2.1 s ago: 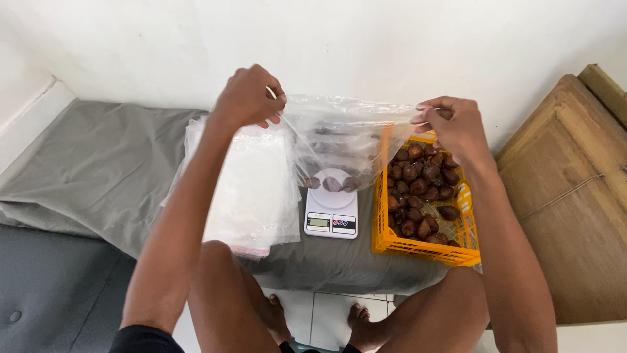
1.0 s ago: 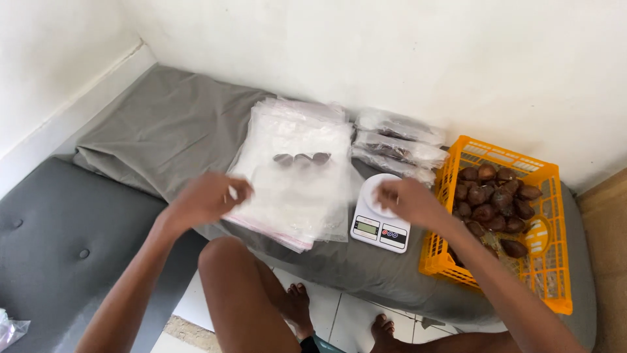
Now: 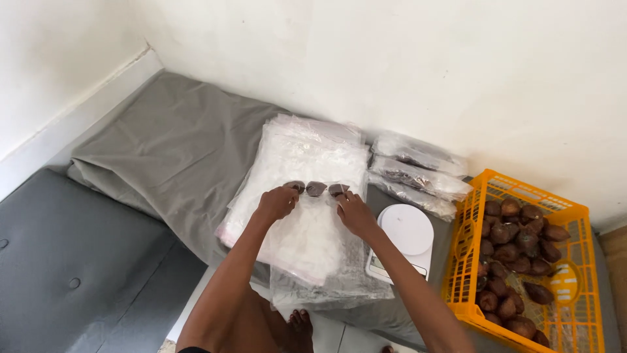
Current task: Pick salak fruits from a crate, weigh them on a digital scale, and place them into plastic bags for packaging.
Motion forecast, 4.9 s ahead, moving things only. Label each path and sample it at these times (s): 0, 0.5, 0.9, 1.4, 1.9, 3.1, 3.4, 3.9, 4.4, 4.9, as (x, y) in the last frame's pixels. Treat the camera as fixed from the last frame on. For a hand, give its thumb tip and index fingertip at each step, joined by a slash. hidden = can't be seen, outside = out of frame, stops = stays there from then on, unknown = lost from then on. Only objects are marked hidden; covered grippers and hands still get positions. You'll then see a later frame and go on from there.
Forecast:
clear plastic bag with three salak fruits: (317, 216) (315, 212) (316, 212) (315, 216) (317, 221) (317, 226) (318, 223) (320, 228) (320, 232) (318, 235)
left hand: (293, 202)/(295, 201) (290, 188)/(292, 172) (286, 195)/(288, 180) (286, 197)/(287, 188) (286, 207)/(286, 193) (283, 210)/(285, 198) (283, 208)/(284, 200) (290, 220)/(287, 213) (283, 220)/(284, 204) (284, 223)/(284, 212)
right hand: (339, 205)/(338, 201) (343, 194)/(338, 173) (345, 195)/(341, 182) (345, 201)/(343, 192) (347, 205)/(344, 201) (348, 208)/(348, 200) (350, 204)/(345, 197) (350, 218)/(350, 212) (350, 213)/(344, 202) (348, 218)/(347, 212)

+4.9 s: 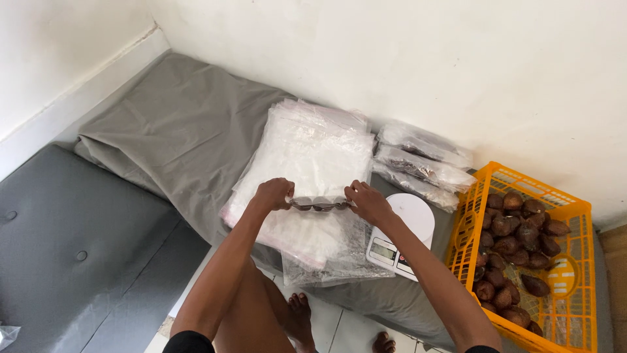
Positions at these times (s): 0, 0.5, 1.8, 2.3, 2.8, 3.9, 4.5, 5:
clear plastic bag with three salak fruits: (322, 221) (322, 214) (319, 221) (322, 216) (322, 218) (321, 228) (324, 232) (326, 237)
left hand: (288, 208)/(288, 198) (287, 204)/(289, 195) (287, 218)/(291, 205) (287, 211)/(292, 200) (286, 212)/(292, 206) (295, 232)/(300, 212) (293, 237)/(303, 220) (294, 231)/(307, 215)
right hand: (352, 206)/(351, 200) (349, 213)/(354, 207) (346, 218)/(349, 207) (349, 219)/(351, 208) (347, 224)/(351, 219) (349, 233)/(348, 218) (350, 239)/(351, 234) (348, 246)/(348, 233)

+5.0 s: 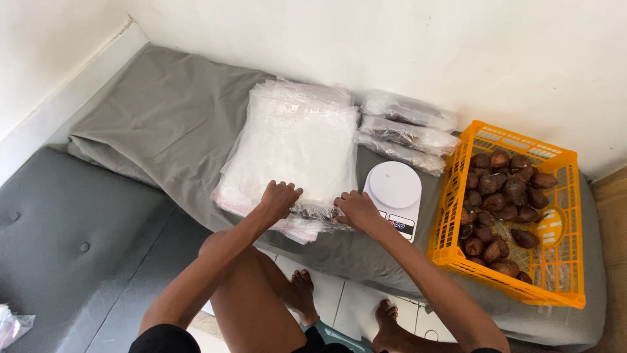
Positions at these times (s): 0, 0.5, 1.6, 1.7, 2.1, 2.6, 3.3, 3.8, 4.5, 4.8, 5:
clear plastic bag with three salak fruits: (315, 213) (313, 219) (366, 211) (379, 206) (393, 188) (392, 178) (410, 152) (405, 120) (406, 119) (407, 108) (412, 99)
left hand: (285, 210)/(296, 194) (291, 227)/(292, 209) (339, 218)/(336, 200) (351, 215)/(343, 198) (375, 195)/(362, 189) (382, 166)/(370, 176) (373, 139)/(372, 136) (380, 111)/(375, 103) (373, 116)/(372, 104) (375, 103)/(373, 98) (385, 86)/(385, 72)
right hand: (337, 219)/(337, 206) (337, 226)/(339, 212) (396, 229)/(400, 211) (406, 229)/(409, 208) (427, 183)/(430, 207) (430, 189)/(426, 184) (449, 165)/(446, 158) (442, 135)/(446, 127) (448, 144)/(442, 129) (451, 136)/(447, 116) (458, 120)/(454, 104)

